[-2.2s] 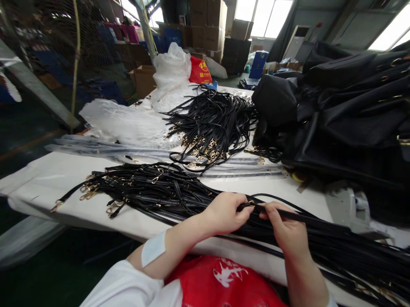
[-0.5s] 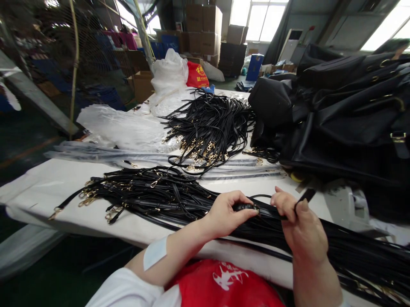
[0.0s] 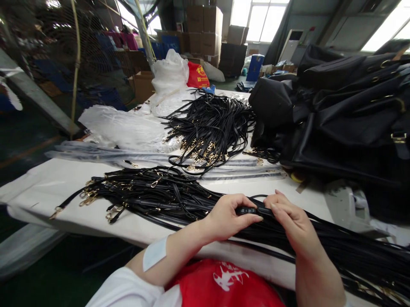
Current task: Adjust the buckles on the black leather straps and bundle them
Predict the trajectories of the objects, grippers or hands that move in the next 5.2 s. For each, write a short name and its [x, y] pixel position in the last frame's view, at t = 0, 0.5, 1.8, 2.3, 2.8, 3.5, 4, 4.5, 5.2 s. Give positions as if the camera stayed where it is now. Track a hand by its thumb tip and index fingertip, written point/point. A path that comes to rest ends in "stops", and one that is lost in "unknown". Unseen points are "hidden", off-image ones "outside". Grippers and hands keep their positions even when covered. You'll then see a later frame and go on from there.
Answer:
left hand: [262, 220]/[257, 212] [262, 223]/[258, 213] [264, 220]/[264, 215] [266, 223]/[262, 213] [259, 217]/[255, 209] [268, 219]/[261, 209] [268, 218]/[260, 208] [262, 213]/[259, 202] [264, 213]/[259, 208]
right hand: [270, 208]/[271, 221] [264, 214]/[268, 229] [265, 214]/[267, 228] [268, 214]/[263, 223] [265, 211]/[264, 221] [265, 209]/[265, 220] [266, 209]/[266, 218] [263, 206]/[262, 209] [262, 205]/[263, 212]

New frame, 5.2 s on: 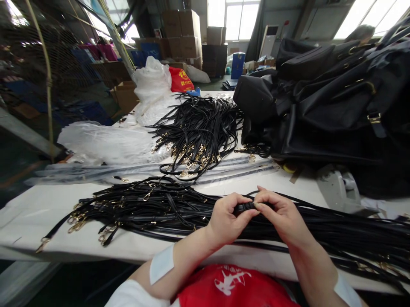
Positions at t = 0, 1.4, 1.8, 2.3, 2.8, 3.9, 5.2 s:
left hand: [257, 212]/[252, 206] [253, 214]/[251, 208] [252, 214]/[252, 205] [253, 211]/[238, 211] [252, 210]/[241, 224] [248, 217]/[248, 218] [254, 220]/[248, 210]
right hand: [254, 204]/[256, 211] [257, 207]/[258, 210] [256, 210]/[255, 208] [253, 212]/[251, 208] [248, 216]/[249, 216] [257, 217]/[252, 203] [255, 209]/[262, 222]

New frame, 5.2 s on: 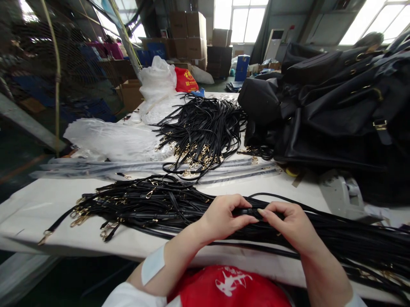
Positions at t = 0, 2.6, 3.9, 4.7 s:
black leather strap with gold buckle: [254, 212] [243, 218] hidden hidden
long black leather strap: hidden [200, 177] [233, 196] [229, 203]
left hand: [258, 222]/[252, 212] [204, 182]/[200, 181] [80, 164]/[112, 155] [116, 162]/[138, 167]
right hand: [258, 211]/[265, 224] [247, 223]/[248, 220] [271, 234]/[273, 255] [258, 217]/[261, 226]

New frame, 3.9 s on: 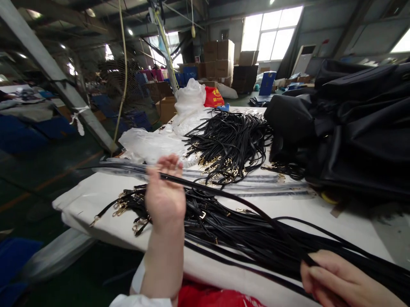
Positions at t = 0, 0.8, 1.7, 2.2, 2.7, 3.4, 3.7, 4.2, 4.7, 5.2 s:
long black leather strap: [263, 214] [257, 221] [285, 225] [271, 225] [285, 237] [283, 234] [282, 233] [281, 231] [277, 233] [282, 223]
short black buckle strap: hidden hidden hidden hidden hidden [245, 173] [215, 177] [214, 202] [224, 189] [218, 198]
left hand: [141, 166]/[162, 162] [161, 167]/[175, 173] [166, 168]/[174, 174] [194, 172]/[198, 182] [259, 221]/[270, 231] [239, 182]/[238, 179] [217, 178]/[213, 176] [216, 213]/[208, 214] [228, 201]/[223, 200] [256, 207]/[255, 220]
right hand: [305, 268]/[308, 296] [289, 243]/[292, 255] [388, 267]/outside unknown

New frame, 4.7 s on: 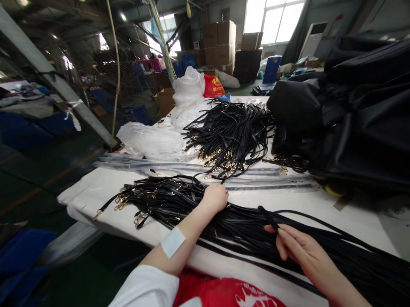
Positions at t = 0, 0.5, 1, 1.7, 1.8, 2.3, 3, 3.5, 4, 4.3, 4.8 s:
long black leather strap: [277, 228] [281, 219] [273, 217] [296, 223] [293, 221] [299, 222] [298, 219] [298, 220] [290, 227] [305, 224] [288, 224]
short black buckle strap: [223, 183] [215, 194] [215, 200] [224, 206] stops
left hand: [227, 195]/[222, 194] [255, 203]/[253, 217] [278, 225]/[271, 234] [269, 225]/[270, 230] [267, 229]/[271, 231] [273, 228]/[274, 232] [273, 223]/[273, 234] [274, 222]/[268, 230] [272, 219]/[267, 228] [284, 232]/[278, 222] [289, 236]/[278, 224]
right hand: [278, 231]/[274, 248] [282, 216]/[275, 226] [281, 217]/[272, 222] [303, 220]/[295, 217] [297, 219]/[290, 216] [314, 220]/[302, 215] [316, 215]/[303, 213] [315, 217]/[303, 216] [298, 230]/[284, 225] [322, 228]/[315, 213] [292, 220]/[292, 234]

